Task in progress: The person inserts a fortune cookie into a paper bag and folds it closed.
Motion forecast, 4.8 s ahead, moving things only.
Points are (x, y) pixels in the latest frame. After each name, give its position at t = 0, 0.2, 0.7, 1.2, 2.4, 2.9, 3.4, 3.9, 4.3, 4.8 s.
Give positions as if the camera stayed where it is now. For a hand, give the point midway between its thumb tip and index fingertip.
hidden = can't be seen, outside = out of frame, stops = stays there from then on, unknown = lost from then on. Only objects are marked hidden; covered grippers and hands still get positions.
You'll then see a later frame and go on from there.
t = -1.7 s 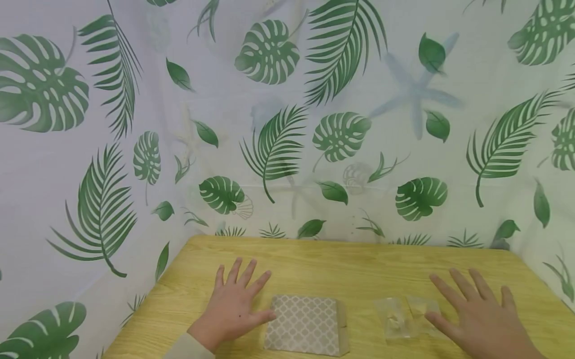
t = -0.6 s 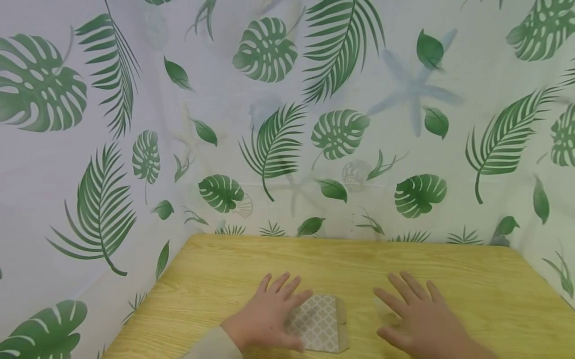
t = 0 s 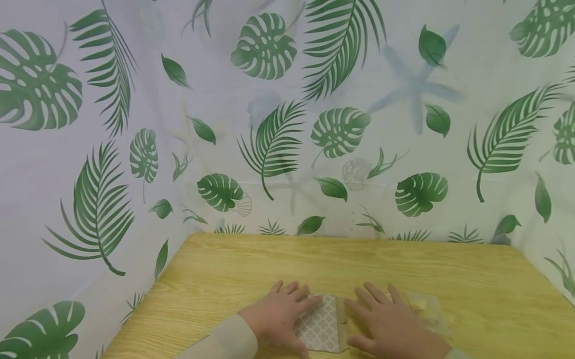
right hand: (349, 307) (346, 310) (344, 309) (343, 307) (347, 324) (346, 323) (345, 323) (345, 318) (346, 319) (353, 328)

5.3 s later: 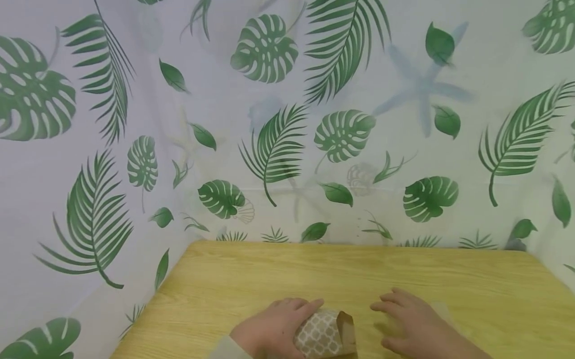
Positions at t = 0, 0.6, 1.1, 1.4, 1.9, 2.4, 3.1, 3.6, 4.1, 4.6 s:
fortune cookie in clear wrapper: (439, 327) (439, 327) (439, 327) (438, 326) (438, 326) (439, 326) (445, 326) (417, 321) (360, 330) (353, 331)
right hand: (377, 313) (427, 306) (433, 311) (430, 311) (428, 311) (430, 311) (434, 310) (402, 309) (363, 315) (356, 316)

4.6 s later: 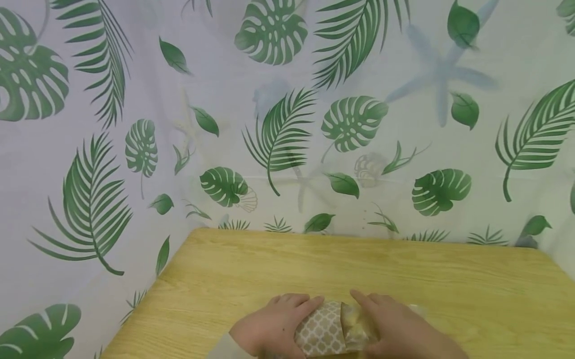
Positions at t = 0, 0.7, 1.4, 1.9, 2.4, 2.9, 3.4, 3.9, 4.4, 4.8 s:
fortune cookie in clear wrapper: (418, 311) (418, 311) (418, 311) (418, 311) (418, 311) (418, 311) (418, 311) (418, 311) (409, 330) (406, 332)
right hand: (360, 311) (378, 315) (368, 319) (368, 320) (363, 322) (361, 321) (392, 310) (411, 307) (411, 313) (410, 314)

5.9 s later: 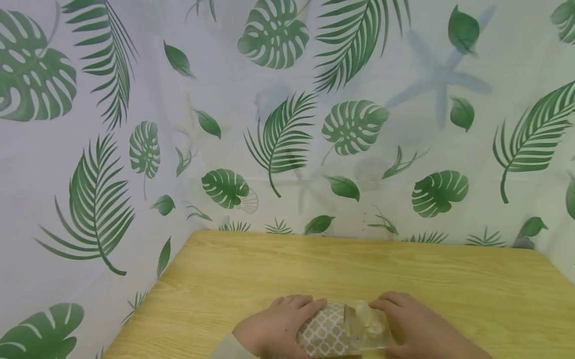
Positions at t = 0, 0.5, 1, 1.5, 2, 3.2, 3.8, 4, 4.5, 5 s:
patterned brown paper bag: (318, 327) (316, 324) (318, 327) (319, 330) (318, 331) (319, 328) (321, 329) (322, 327) (325, 310) (329, 295)
fortune cookie in clear wrapper: (371, 326) (359, 324) (354, 328) (352, 332) (352, 330) (348, 329) hidden hidden hidden hidden
right hand: (375, 316) (365, 316) (352, 315) (355, 311) (370, 316) (355, 316) (355, 311) (361, 306) (366, 312) (343, 295)

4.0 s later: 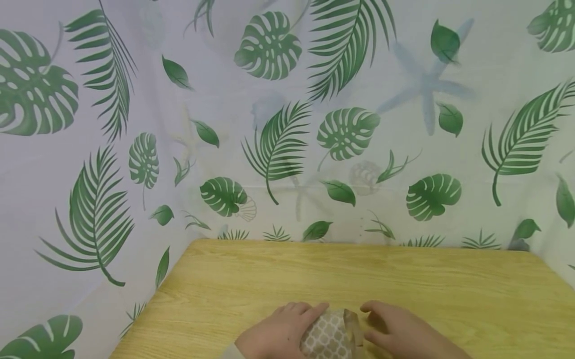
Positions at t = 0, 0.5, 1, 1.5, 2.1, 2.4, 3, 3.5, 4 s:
patterned brown paper bag: (325, 336) (328, 318) (331, 301) (343, 305) (341, 309) (339, 303) (337, 304) (342, 302) (341, 301)
left hand: (334, 320) (329, 302) (333, 290) (341, 292) (331, 292) (328, 291) (323, 289) (324, 286) (324, 284)
right hand: (364, 312) (369, 318) (345, 301) (350, 295) (360, 283) (361, 285) (364, 289) (366, 283) (366, 284)

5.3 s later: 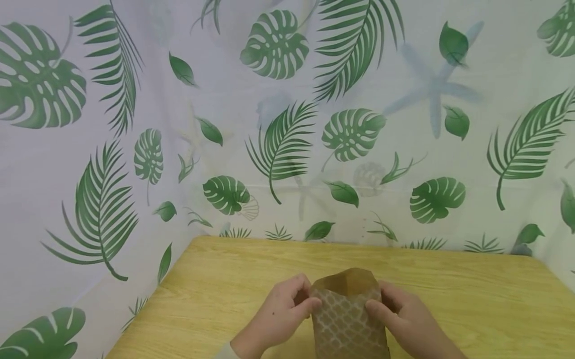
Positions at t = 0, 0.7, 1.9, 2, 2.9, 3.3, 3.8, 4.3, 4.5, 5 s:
patterned brown paper bag: (348, 317) (345, 320) (345, 325) (347, 326) (343, 333) (346, 333) (346, 336) (346, 340) (348, 346) (348, 335)
left hand: (324, 290) (322, 284) (327, 297) (326, 297) (340, 293) (335, 295) (335, 305) (347, 304) (352, 311) (337, 298)
right hand: (368, 288) (376, 292) (364, 289) (364, 287) (358, 293) (362, 292) (367, 299) (353, 306) (353, 314) (368, 301)

